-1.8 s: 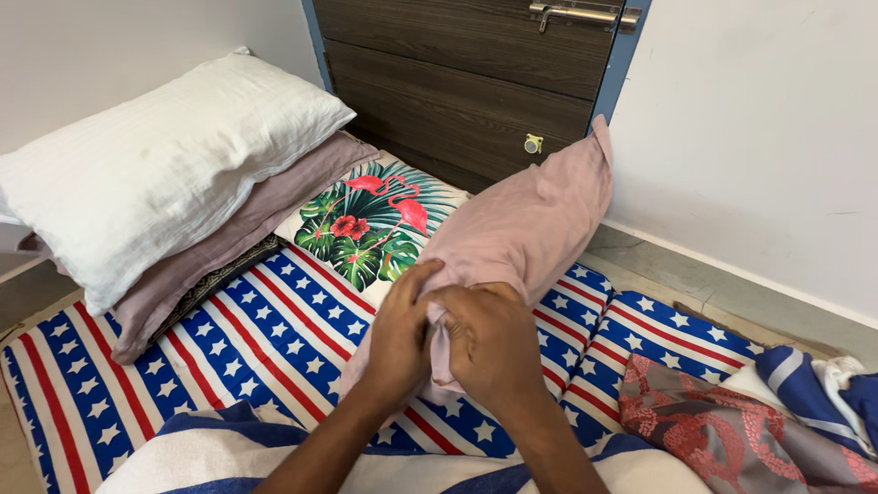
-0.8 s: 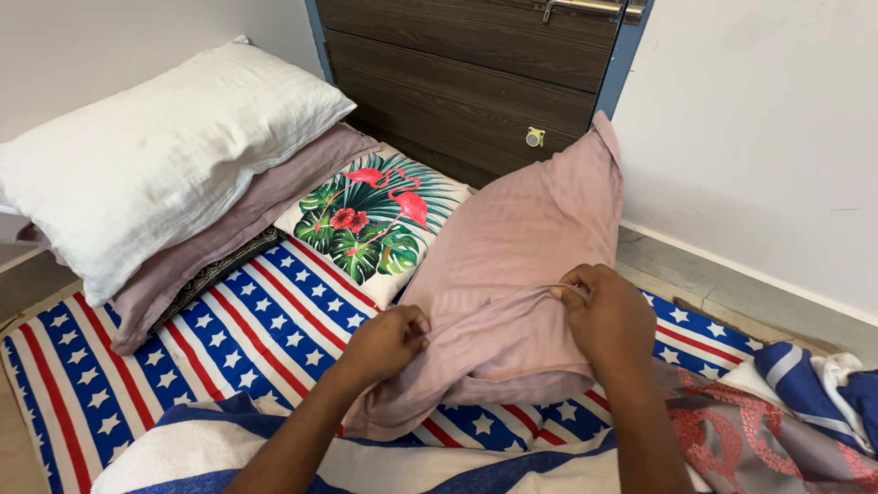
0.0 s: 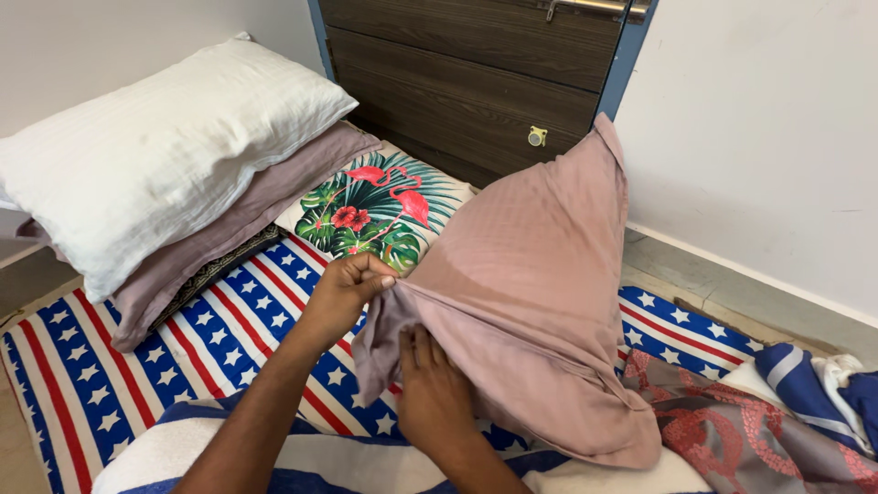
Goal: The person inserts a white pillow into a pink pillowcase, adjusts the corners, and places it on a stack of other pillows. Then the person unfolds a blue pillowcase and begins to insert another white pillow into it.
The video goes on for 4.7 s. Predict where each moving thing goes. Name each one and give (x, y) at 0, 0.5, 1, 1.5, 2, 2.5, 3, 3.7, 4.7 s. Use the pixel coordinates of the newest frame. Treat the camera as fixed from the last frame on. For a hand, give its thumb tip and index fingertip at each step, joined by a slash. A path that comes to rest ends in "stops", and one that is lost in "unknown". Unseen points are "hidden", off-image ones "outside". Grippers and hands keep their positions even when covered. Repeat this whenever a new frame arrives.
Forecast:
pillow in pink striped pillowcase: (524, 291) (534, 292) (524, 291) (515, 300) (508, 303) (515, 292) (470, 268) (451, 303) (433, 336)
left hand: (391, 278)/(395, 282) (406, 322)/(407, 326) (424, 392)/(421, 313) (350, 312)/(355, 299) (293, 320)/(291, 320) (370, 318)/(365, 334) (333, 212)/(346, 212) (298, 207)/(297, 196) (352, 282)/(332, 276)
right hand: (404, 383)/(401, 325) (407, 335)/(422, 314) (561, 390)/(549, 353) (562, 375)/(544, 347) (451, 395)/(441, 398) (412, 422)/(411, 335) (428, 338)/(456, 279) (671, 252)/(712, 246) (467, 273)/(477, 268)

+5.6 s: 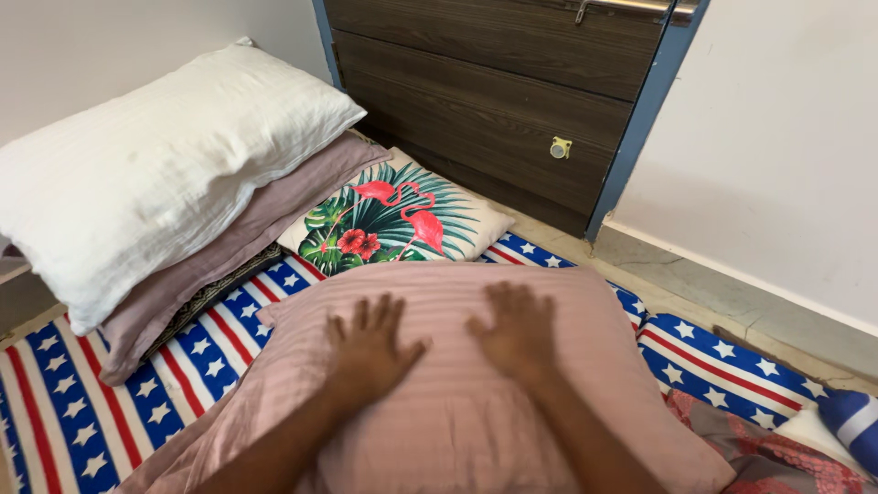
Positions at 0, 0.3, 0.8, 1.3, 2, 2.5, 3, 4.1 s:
pillow in pink striped pillowcase: (446, 391) (458, 382) (476, 364) (474, 361) (488, 378) (480, 364) (484, 337) (471, 272)
left hand: (422, 340)/(394, 298) (337, 298)/(319, 319) (354, 264)/(340, 227) (396, 276)/(390, 252) (414, 342)/(413, 302) (323, 328)/(298, 352) (300, 257)/(313, 279) (339, 286)/(319, 281)
right hand: (469, 321)/(492, 285) (579, 293)/(614, 299) (597, 281)/(602, 263) (508, 274)/(515, 284) (439, 333)/(450, 291) (551, 317)/(603, 296) (663, 287)/(661, 311) (563, 287)/(609, 270)

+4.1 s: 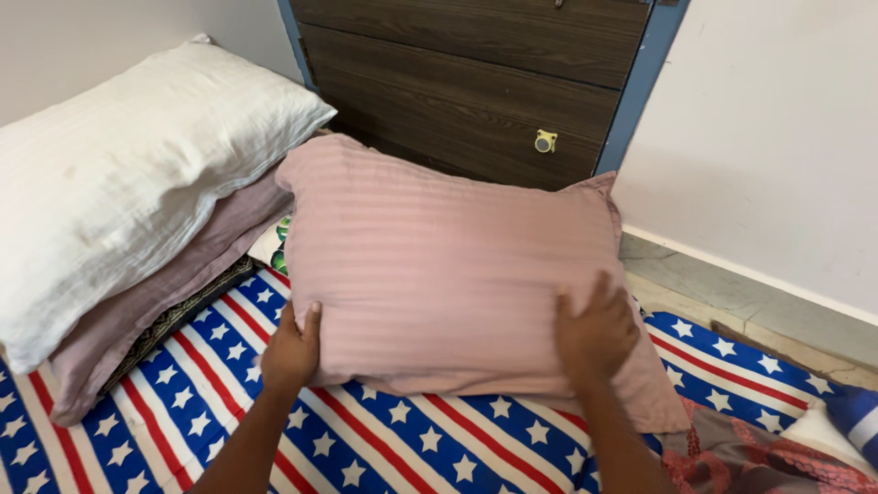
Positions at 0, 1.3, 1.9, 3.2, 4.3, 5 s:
pillow in pink striped pillowcase: (460, 281) (453, 365) (456, 353) (461, 364) (453, 370) (471, 372)
left hand: (316, 303)/(294, 297) (270, 296)/(277, 279) (403, 296)/(398, 258) (354, 317)/(313, 284) (330, 372)/(268, 403) (354, 376)/(351, 377)
right hand: (559, 294)/(607, 273) (639, 302)/(626, 305) (424, 291)/(434, 254) (552, 319)/(581, 289) (530, 381)/(587, 358) (572, 383)/(547, 373)

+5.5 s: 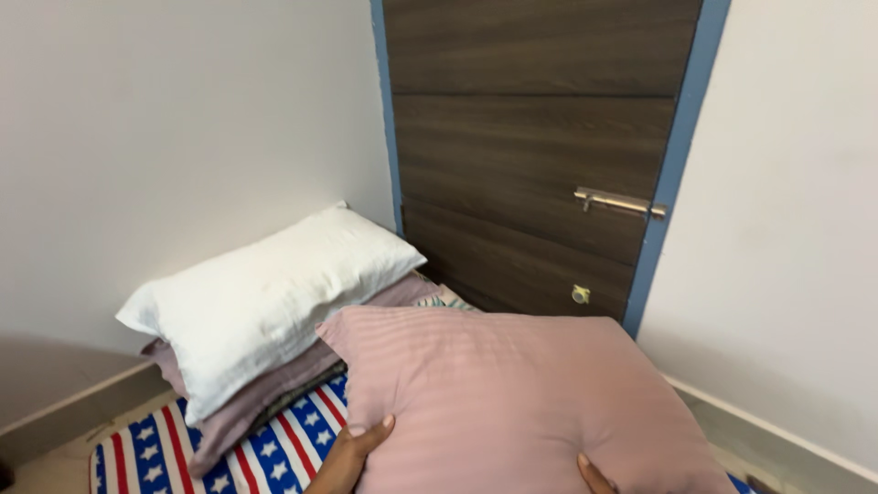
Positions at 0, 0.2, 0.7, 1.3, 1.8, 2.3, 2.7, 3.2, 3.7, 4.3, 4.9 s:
pillow in pink striped pillowcase: (508, 412) (471, 377) (320, 274) (242, 254) (236, 255) (232, 250) (307, 247) stops
grey and red patterned pillowcase: outside outside outside outside outside outside outside outside outside outside (657, 480)
left hand: (391, 399)/(393, 406) (357, 370)/(361, 378) (219, 303)/(228, 308) (151, 283)/(155, 294) (153, 277)/(138, 293) (198, 268)/(188, 239) (331, 309)/(324, 279) (478, 445)/(477, 410) (565, 489)/(567, 452) outside/(657, 441) outside/(696, 479)
right hand: (569, 400)/(552, 390) (525, 360)/(513, 352) (405, 281)/(405, 276) (309, 251)/(346, 234) (296, 285)/(320, 243) (309, 315)/(326, 265) (364, 350)/(384, 300) (518, 451)/(524, 420) outside (787, 485)/(763, 465) outside

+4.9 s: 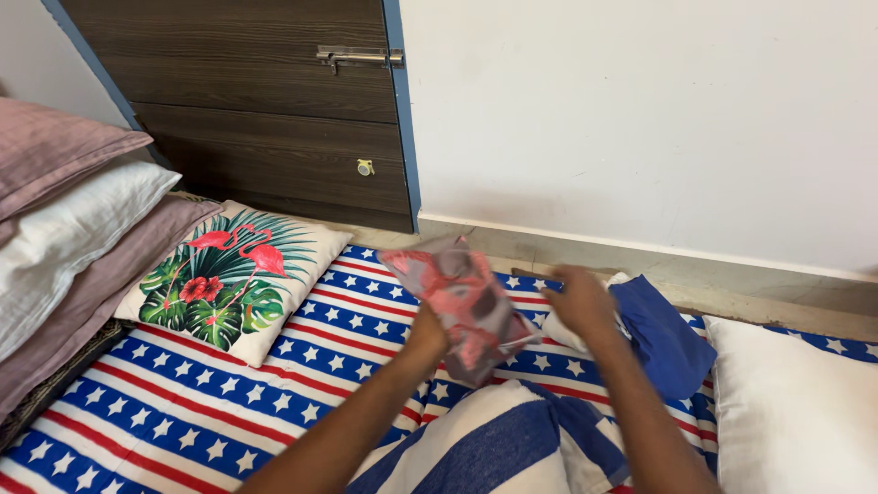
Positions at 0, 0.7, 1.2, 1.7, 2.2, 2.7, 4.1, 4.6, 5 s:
grey and red patterned pillowcase: (460, 305) (591, 393) (426, 326) stops
blue pillowcase with white lines: (661, 336) (569, 203) (280, 329) (277, 341) (271, 332) (264, 344) (264, 327) (271, 331) (247, 329)
left hand: (468, 307)/(473, 291) (531, 363)/(551, 338) (269, 339)/(262, 328) (254, 330)/(248, 333) (306, 349)/(298, 317) (288, 338)/(303, 334) (200, 305)/(218, 310) (251, 318)/(272, 326) (177, 301)/(199, 310)
right hand: (544, 294)/(553, 276) (588, 183)/(592, 177) (339, 311)/(343, 313) (344, 329)/(348, 304) (296, 322)/(299, 316) (286, 327)/(292, 313) (370, 289)/(376, 272) (272, 340)/(280, 325) (268, 329)/(273, 328)

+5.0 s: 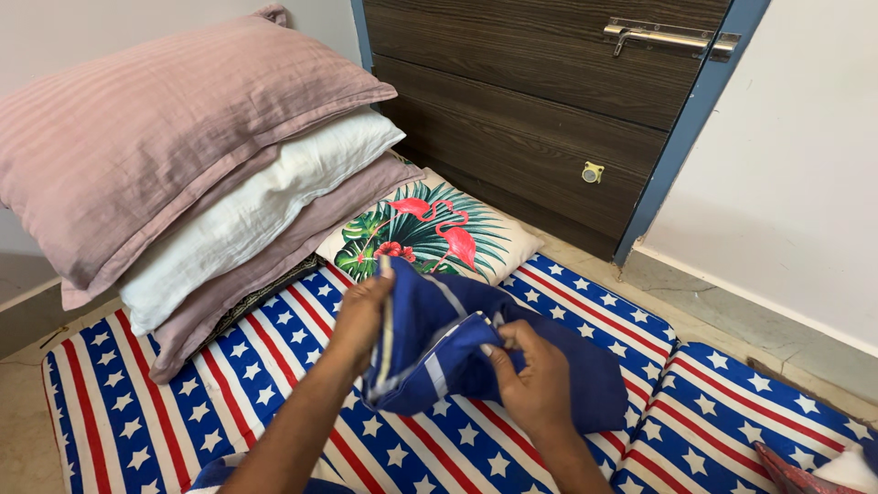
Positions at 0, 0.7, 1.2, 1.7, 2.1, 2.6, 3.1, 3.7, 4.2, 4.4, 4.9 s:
blue pillowcase with white lines: (487, 350) (475, 361) (483, 348) (473, 342) (465, 364) (457, 363) (402, 189) (697, 385) (610, 393) (553, 344) (507, 429)
left hand: (390, 273)/(408, 290) (378, 270)/(399, 280) (437, 346)/(443, 320) (375, 393)/(365, 393) (429, 347)/(397, 270) (376, 294)/(381, 286) (563, 212)/(573, 204) (469, 388)/(502, 343) (472, 348)/(477, 331) (375, 292)/(397, 281) (343, 385)/(349, 378)
right hand: (483, 346)/(489, 346) (455, 445)/(466, 438) (475, 347)/(478, 361) (589, 304)/(570, 307) (541, 308)/(521, 313) (490, 473)/(456, 440) (535, 492)/(506, 484) (570, 357)/(537, 359) outside/(539, 460) (703, 324)/(673, 349) (647, 337)/(645, 371)

